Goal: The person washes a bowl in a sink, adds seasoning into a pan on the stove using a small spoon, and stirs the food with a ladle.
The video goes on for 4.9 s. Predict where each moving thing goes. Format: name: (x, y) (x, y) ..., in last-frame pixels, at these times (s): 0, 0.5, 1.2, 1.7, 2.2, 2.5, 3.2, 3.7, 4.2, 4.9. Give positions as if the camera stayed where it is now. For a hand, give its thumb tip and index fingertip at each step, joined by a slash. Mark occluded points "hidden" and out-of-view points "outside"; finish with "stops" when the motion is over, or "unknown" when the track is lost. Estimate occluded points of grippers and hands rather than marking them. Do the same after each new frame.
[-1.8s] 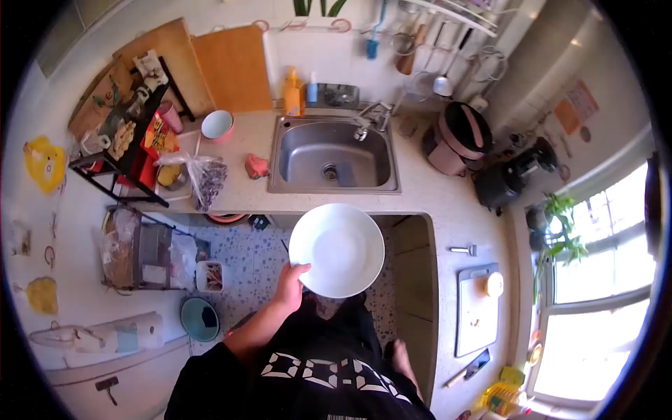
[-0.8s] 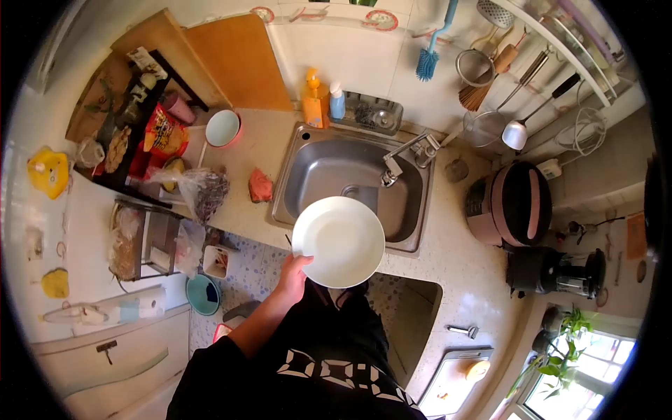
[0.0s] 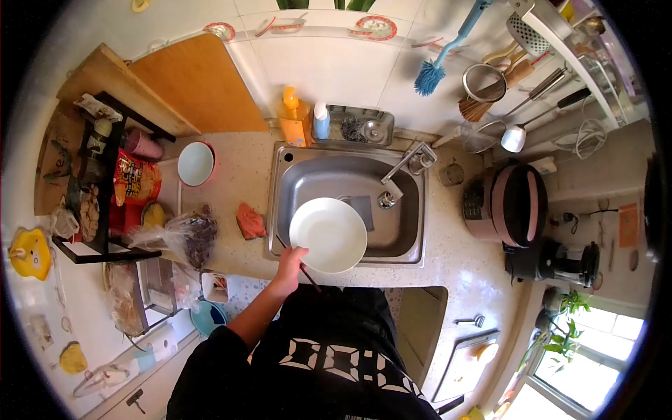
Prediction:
white bowl: (329, 235) (333, 230) (369, 218) (378, 217) (370, 216) (363, 214) (369, 215) (372, 211) (373, 217) (371, 211)
dark chopstick: (300, 265) (311, 265) (347, 246) (350, 244) (341, 240) (337, 239) (340, 241) (342, 235) (343, 239) (337, 233)
left hand: (303, 248)/(309, 246) (312, 243)/(316, 241) (354, 231)/(354, 229) (353, 219)/(358, 226) (344, 215)/(350, 223) (340, 213)/(345, 221) (344, 219)/(348, 226) (347, 214)/(349, 220) (348, 220)/(351, 224) (346, 206)/(348, 213)
right hand: (395, 345)/(393, 342) (411, 344)/(410, 339) (399, 174)/(408, 154) (362, 231)/(359, 216) (355, 239)/(354, 224) (367, 242)/(367, 228) (359, 230)/(359, 214) (362, 226)/(365, 210) (368, 218)/(370, 211) (390, 237)/(388, 229)

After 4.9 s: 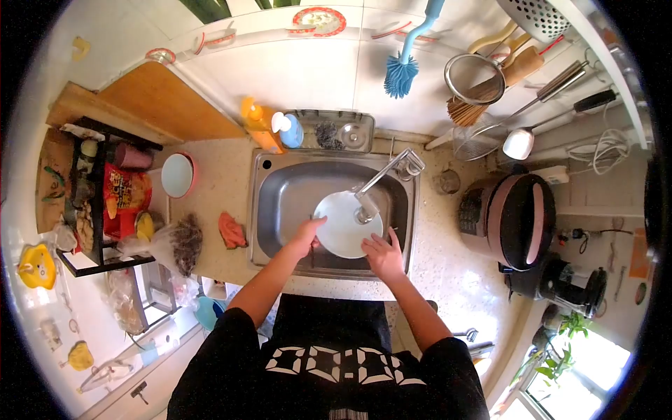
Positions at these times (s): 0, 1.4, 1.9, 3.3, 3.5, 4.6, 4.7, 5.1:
white bowl: (349, 225) (349, 228) (353, 231) (354, 231) (349, 229) (363, 239) (364, 238) (356, 230)
dark chopstick: (313, 247) hidden hidden hidden (322, 258) (328, 266) (331, 268) (325, 259)
left hand: (323, 218)/(326, 225) (324, 227)/(330, 228) (337, 236)/(333, 229) (324, 220)/(339, 227) (322, 217)/(333, 225) (331, 224)/(341, 231) (331, 226)/(344, 230) (328, 218)/(337, 223)
right hand: (369, 253)/(366, 246) (360, 260)/(358, 252) (358, 263)/(356, 258) (334, 259)/(336, 249) (355, 263)/(362, 249) (342, 236)/(351, 229) (329, 239)/(335, 228) (357, 265)/(362, 256)

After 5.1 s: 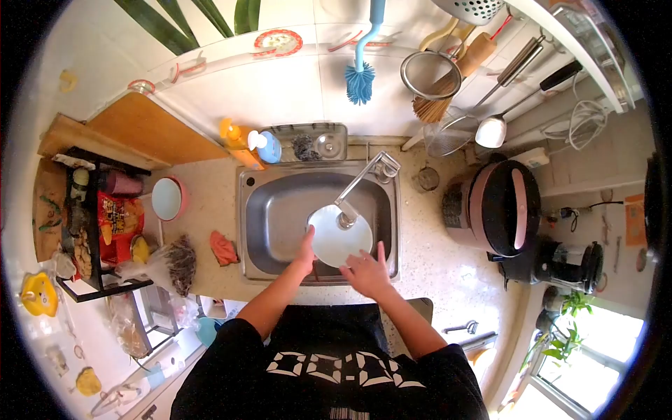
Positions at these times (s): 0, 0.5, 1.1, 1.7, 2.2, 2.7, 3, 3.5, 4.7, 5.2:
white bowl: (340, 236) (326, 237) (298, 240) (318, 273) (405, 318) (476, 322) (494, 314) (492, 309) (490, 314) (490, 314)
dark chopstick: (314, 267) (293, 254) (263, 253) (280, 292) (346, 325) (441, 328) (459, 317) (459, 307) (470, 387) (458, 396)
left hand: (312, 227)/(322, 231) (308, 230)/(308, 231) (286, 240)/(272, 225) (293, 257)/(305, 266) (381, 311)/(382, 309) (462, 323)/(460, 317) (481, 313)/(478, 308) (479, 309)/(476, 303) (458, 407)/(465, 404) (449, 407)/(455, 403)
right hand: (343, 269)/(348, 260) (365, 203)/(365, 185) (361, 208)/(359, 188) (329, 296)/(334, 289) (400, 352)/(411, 344) (467, 355)/(468, 343) (485, 344)/(486, 334) (484, 337)/(485, 329) (444, 389)/(444, 387) (443, 402)/(443, 405)

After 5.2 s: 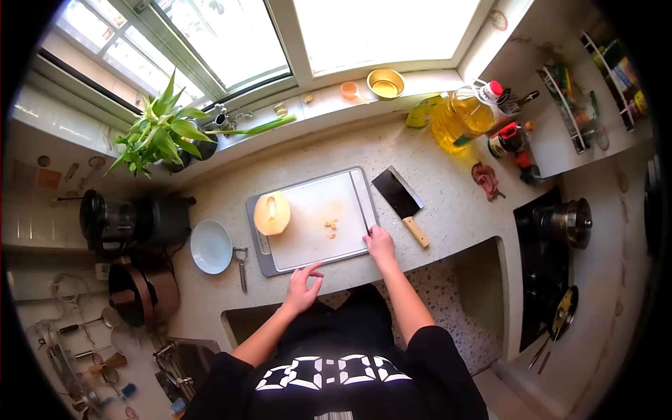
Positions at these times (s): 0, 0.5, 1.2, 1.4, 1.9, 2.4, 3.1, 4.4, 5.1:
left hand: (321, 280)/(320, 264) (333, 275)/(335, 263) (449, 321)/(455, 312) (471, 333)/(484, 322) (507, 306)/(518, 293) (510, 293)/(517, 281) (513, 294)/(519, 282) (523, 317)/(530, 300) (540, 355)/(534, 358)
right hand: (364, 237)/(372, 234) (383, 251)/(393, 249) (450, 365)/(451, 367) (465, 369)/(465, 371) (525, 326)/(526, 327) (535, 292)/(538, 298) (534, 297)/(538, 296) (513, 369)/(517, 368) (543, 359)/(549, 357)

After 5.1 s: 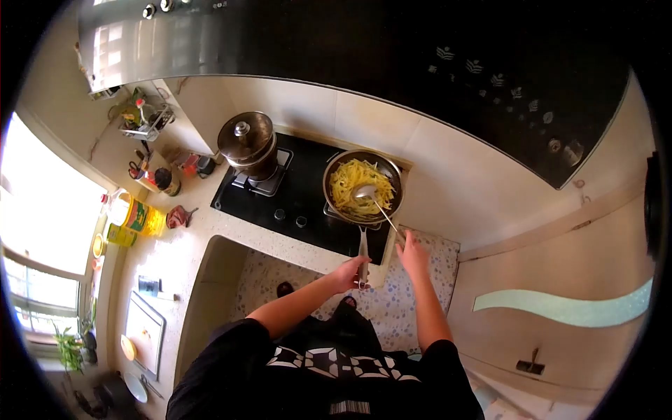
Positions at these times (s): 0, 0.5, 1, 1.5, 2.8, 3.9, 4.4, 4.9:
metal ladle: (382, 211) (390, 190) (382, 219) (385, 211) (381, 210) (370, 217) stops
left hand: (366, 258)/(370, 265) (369, 253)/(368, 256) (369, 252)/(368, 259) (369, 251)/(366, 259) (369, 252)/(363, 255) (231, 268)/(239, 263) (176, 277)/(183, 272) (164, 269)/(170, 264)
right hand: (399, 245)/(408, 233) (404, 227)/(409, 213) (401, 253)/(401, 237) (401, 238)/(402, 225) (397, 245)/(398, 228) (294, 276)/(289, 263) (190, 224)/(195, 212) (198, 174)/(198, 176)

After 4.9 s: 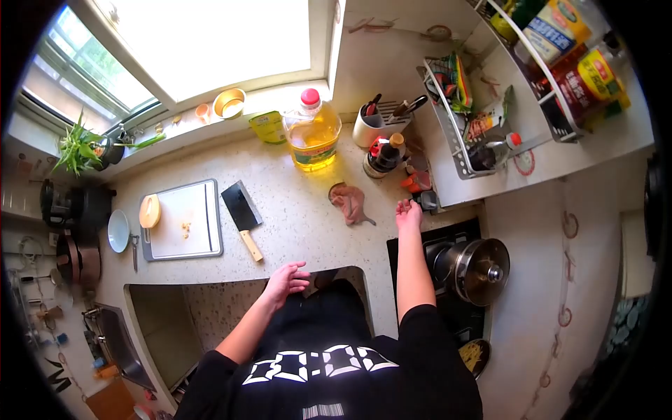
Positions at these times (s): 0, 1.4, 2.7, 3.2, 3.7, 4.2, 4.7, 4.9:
dark green seasoning jar with hinged lid: (426, 201) (372, 305) (390, 347) (390, 342) (393, 343) (395, 354) (394, 369) (394, 370)
left hand: (294, 267)/(304, 264) (362, 372)/(381, 339) outside/(404, 401) (367, 417)/(413, 389) (368, 402)/(419, 384) (372, 419)/(420, 402) outside/(417, 419) outside
right hand: (413, 199)/(410, 199) outside outside (399, 419)/outside (397, 418)/outside outside stops

